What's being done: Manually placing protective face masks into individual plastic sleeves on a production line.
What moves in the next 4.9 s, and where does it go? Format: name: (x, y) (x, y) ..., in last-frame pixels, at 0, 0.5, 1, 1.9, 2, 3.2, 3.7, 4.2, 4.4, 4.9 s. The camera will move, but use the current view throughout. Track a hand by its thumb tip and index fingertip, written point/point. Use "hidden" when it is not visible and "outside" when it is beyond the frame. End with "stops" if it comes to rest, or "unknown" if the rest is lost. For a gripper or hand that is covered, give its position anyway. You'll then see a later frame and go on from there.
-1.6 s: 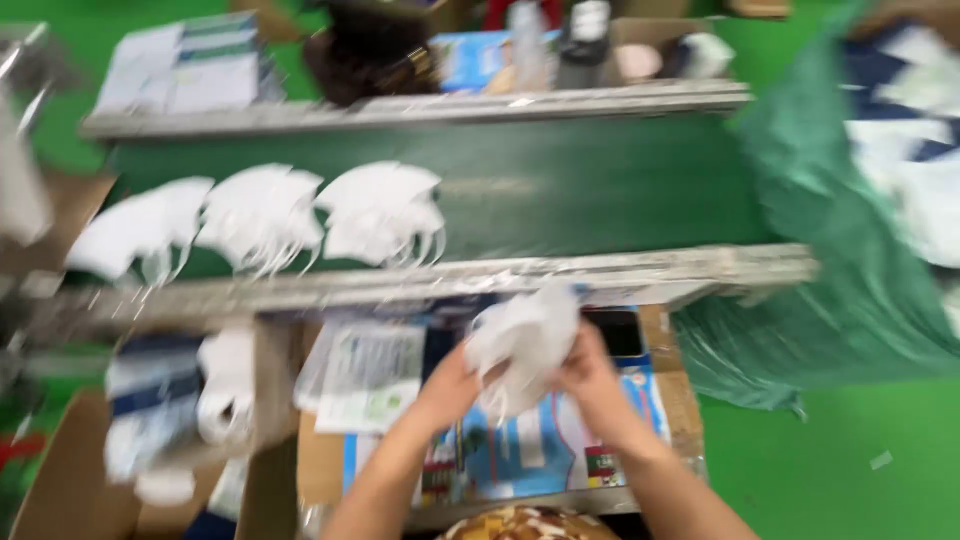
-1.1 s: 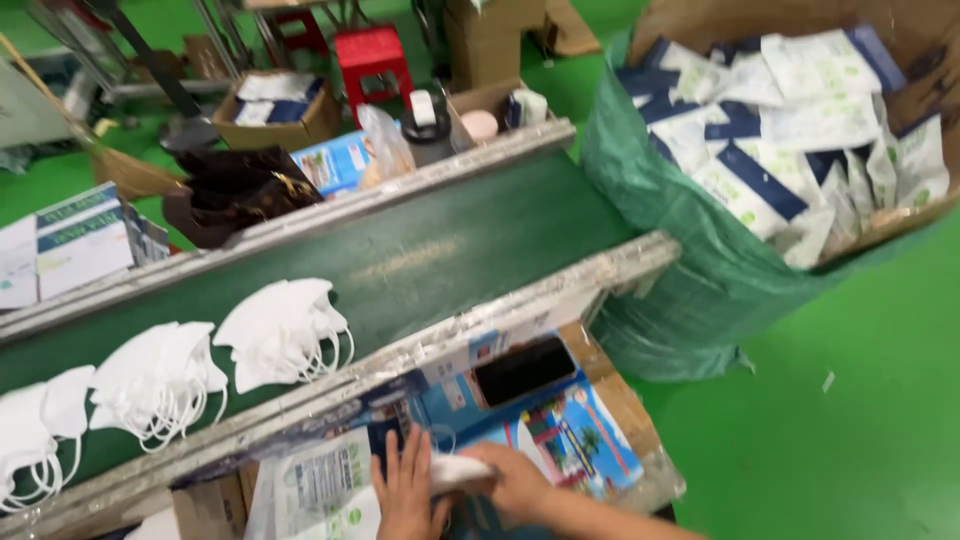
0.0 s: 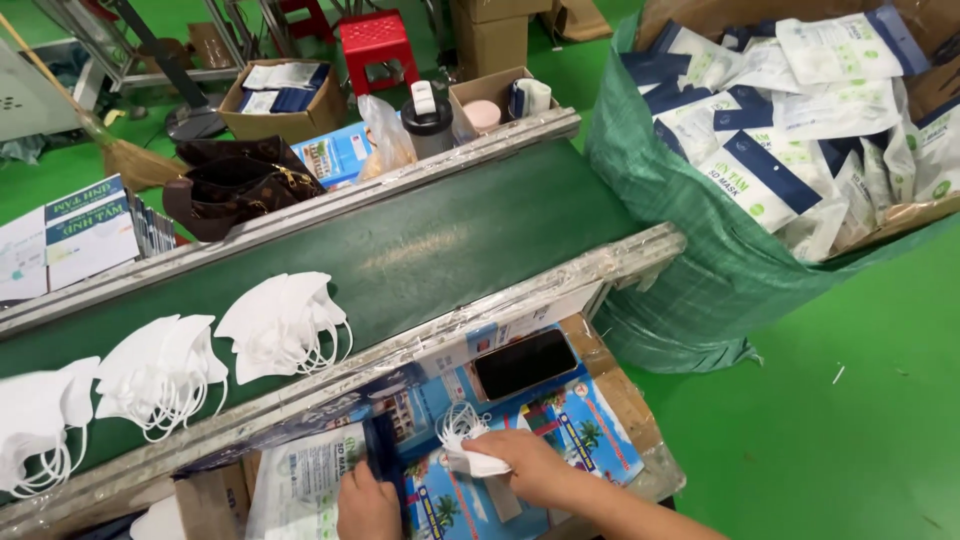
stack of white face masks: (473, 449) (431, 477) (446, 480) (455, 478) hidden hidden hidden hidden hidden hidden
stack of white face masks: (281, 324) (281, 324) (281, 324) (281, 324) (281, 324) (355, 292) (396, 387) (390, 500) (410, 479) (480, 493)
white and navy plastic sleeve: (322, 480) (354, 471) (386, 461) (436, 499) (461, 501) hidden hidden hidden hidden hidden
white and navy plastic sleeve: hidden hidden (308, 490) (308, 490) (308, 490) (308, 490) (308, 490) (308, 490) (308, 490) (299, 509)
right hand: (502, 468)/(467, 443) (441, 485)/(446, 437) (459, 470)/(458, 452) (479, 507)/(468, 500) (490, 510)/(484, 503) (588, 356)/(568, 341) (491, 386)/(482, 347) (474, 512)/(452, 444) (483, 487)/(468, 444) (523, 463)/(516, 455)

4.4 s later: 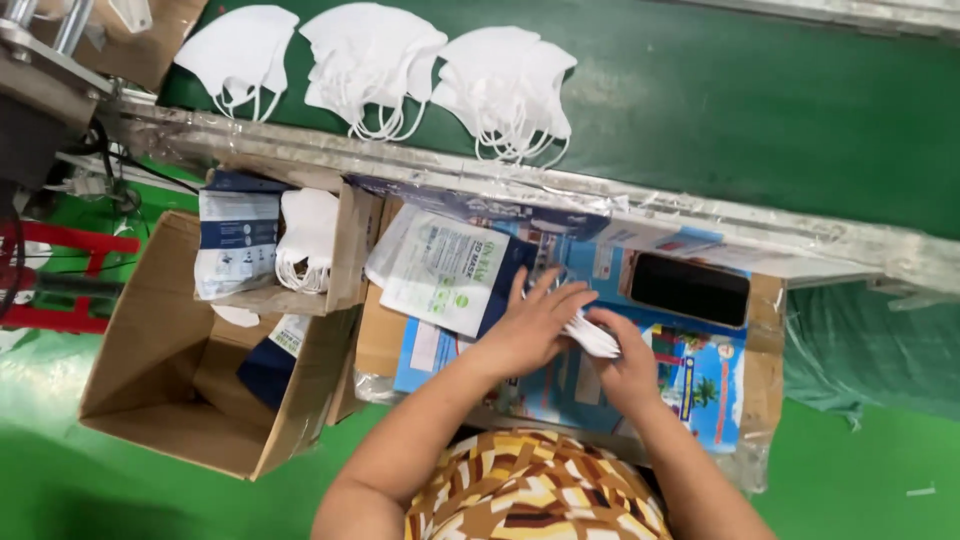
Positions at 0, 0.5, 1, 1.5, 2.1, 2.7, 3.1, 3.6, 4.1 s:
stack of white face masks: (591, 333) (630, 382) (567, 319) (595, 315) (565, 318) hidden hidden hidden hidden
stack of white face masks: (504, 85) (504, 85) (504, 85) (504, 85) (504, 85) (504, 85) (504, 85) (547, 92) (577, 304)
white and navy plastic sleeve: (456, 276) (447, 270) (453, 268) (514, 293) (541, 361) (560, 369) (746, 269) hidden hidden
left hand: (566, 354)/(589, 299) (504, 305)/(503, 266) (494, 277)/(483, 279) (552, 333)/(544, 327) (540, 302)/(540, 304) (567, 338)/(563, 326) (559, 247)/(552, 224) (524, 129)/(525, 106) (554, 321)/(560, 291)
right hand: (586, 352)/(600, 311) (634, 359)/(629, 346) (578, 365)/(570, 333) (577, 310)/(585, 297) (569, 355)/(561, 328) (577, 344)/(577, 332) (795, 321)/(789, 303) (738, 313)/(738, 289) (578, 327)/(600, 290)

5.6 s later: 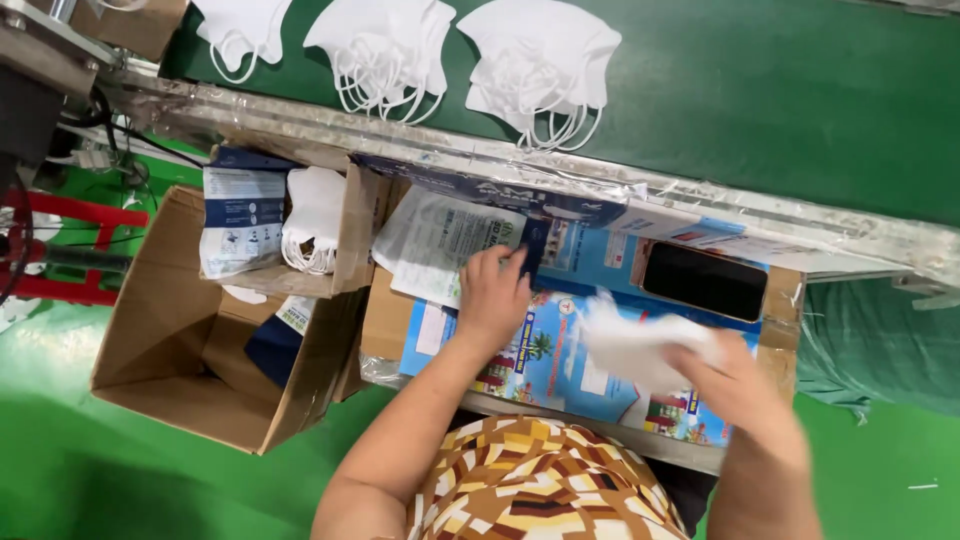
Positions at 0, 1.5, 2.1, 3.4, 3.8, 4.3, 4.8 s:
stack of white face masks: (645, 348) (594, 334) hidden hidden hidden hidden hidden
stack of white face masks: (540, 60) (540, 60) (540, 60) (617, 177) (587, 292) (578, 321) (599, 326)
white and navy plastic sleeve: (462, 252) (536, 369) (551, 366) hidden hidden hidden hidden
left hand: (531, 293)/(535, 257) (564, 310)/(561, 309) (571, 321)/(561, 309) (573, 186)/(587, 167) (554, 328)/(537, 234) (565, 321)/(569, 286) (541, 304)/(560, 296)
right hand: (651, 354)/(642, 343) (587, 359)/(577, 343) (585, 343)/(592, 317) (719, 278)/(701, 241) (602, 319)/(631, 280) (588, 333)/(590, 313) (629, 320)/(613, 325)

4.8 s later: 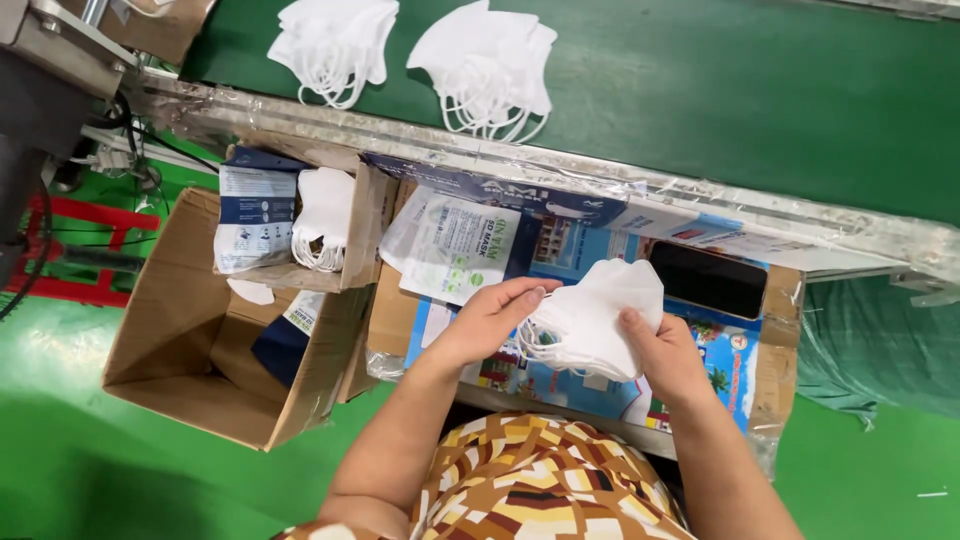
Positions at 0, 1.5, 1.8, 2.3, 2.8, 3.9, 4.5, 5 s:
stack of white face masks: (597, 318) (562, 345) (563, 343) (594, 320) (600, 334) (629, 294) (589, 313) hidden
white and navy plastic sleeve: (471, 252) (471, 252) (471, 252) (471, 252) (471, 252) (548, 272) (557, 345) (579, 373)
left hand: (540, 296)/(559, 289) (524, 280)/(543, 284) (519, 281)/(539, 284) (541, 328)/(521, 244) (573, 356)/(600, 295) (569, 311)/(559, 308) (567, 290)/(560, 292) (577, 324)/(578, 311)
right hand: (628, 314)/(612, 319) (588, 379)/(554, 374) (589, 376)/(556, 372) (611, 350)/(616, 322) (593, 345)/(598, 323) (599, 300)/(607, 289) (587, 349)/(579, 342) (589, 333)/(594, 315)

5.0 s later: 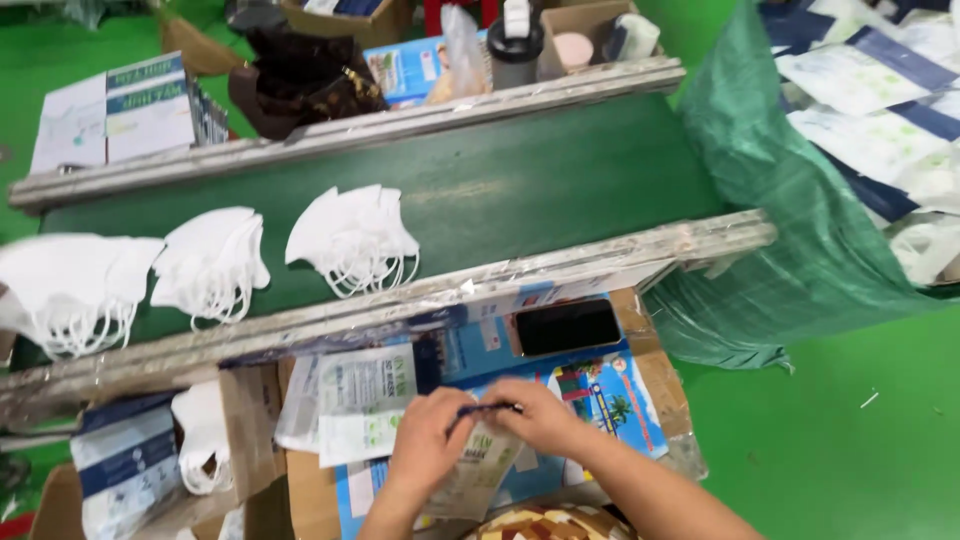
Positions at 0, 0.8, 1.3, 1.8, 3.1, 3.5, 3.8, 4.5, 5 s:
stack of white face masks: (353, 235) (387, 202) (486, 381) (514, 424) (499, 407) (482, 414) hidden hidden hidden
stack of white face masks: (210, 261) (210, 261) (210, 261) (210, 261) (210, 261) (210, 261) (210, 261) (210, 261) (423, 295)
white and navy plastic sleeve: (375, 401) (375, 401) (375, 401) (375, 401) (451, 420) (457, 459) (462, 435) hidden hidden
left hand: (472, 414)/(468, 402) (406, 235)/(394, 211) (460, 406)/(433, 333) (453, 420)/(455, 376) (449, 406)/(438, 388) (439, 398)/(441, 398) (445, 396)/(440, 390) (397, 287)/(360, 257) (413, 317)/(420, 297)
right hand: (490, 416)/(488, 398) (624, 320)/(613, 310) (507, 400)/(507, 357) (535, 416)/(520, 403) (492, 430)/(482, 419) (499, 442)/(482, 429) (490, 431)/(488, 406) (695, 277)/(679, 258) (563, 353)/(553, 315)

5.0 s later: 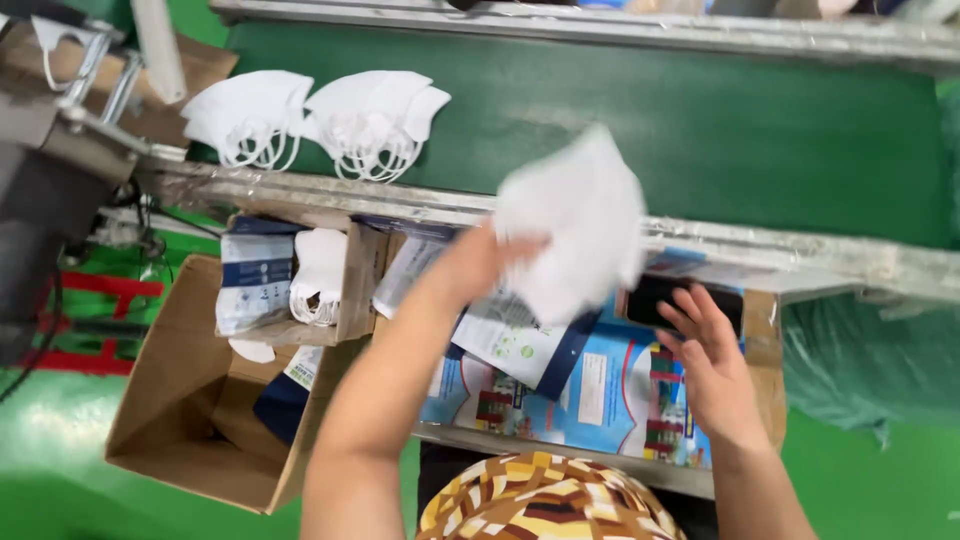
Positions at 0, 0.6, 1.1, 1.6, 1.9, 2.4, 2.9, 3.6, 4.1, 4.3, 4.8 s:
stack of white face masks: (573, 225) (591, 366) (830, 488) (620, 357) (588, 381) (602, 375) hidden hidden hidden hidden hidden
white and navy plastic sleeve: (522, 339) (522, 339) (522, 339) (544, 307) (569, 308) (576, 368) (562, 364) (564, 389) hidden hidden hidden
left hand: (540, 244)/(551, 227) (572, 379)/(599, 317) (570, 346)/(566, 311) (578, 352)/(579, 333) (582, 367)/(573, 357) (576, 345)/(577, 329) (561, 323)/(556, 325) (565, 363)/(565, 352) (443, 149)/(411, 79) (388, 148)/(392, 126) (349, 114)/(322, 71)
right hand: (681, 339)/(685, 297) (573, 388)/(607, 329) (670, 369)/(666, 365) (626, 397)/(619, 370) (594, 377)/(606, 358) (584, 393)/(578, 375) (575, 391)/(588, 366) (609, 382)/(606, 372) (763, 330)/(746, 317) (683, 356)/(670, 346) (602, 353)/(590, 342)

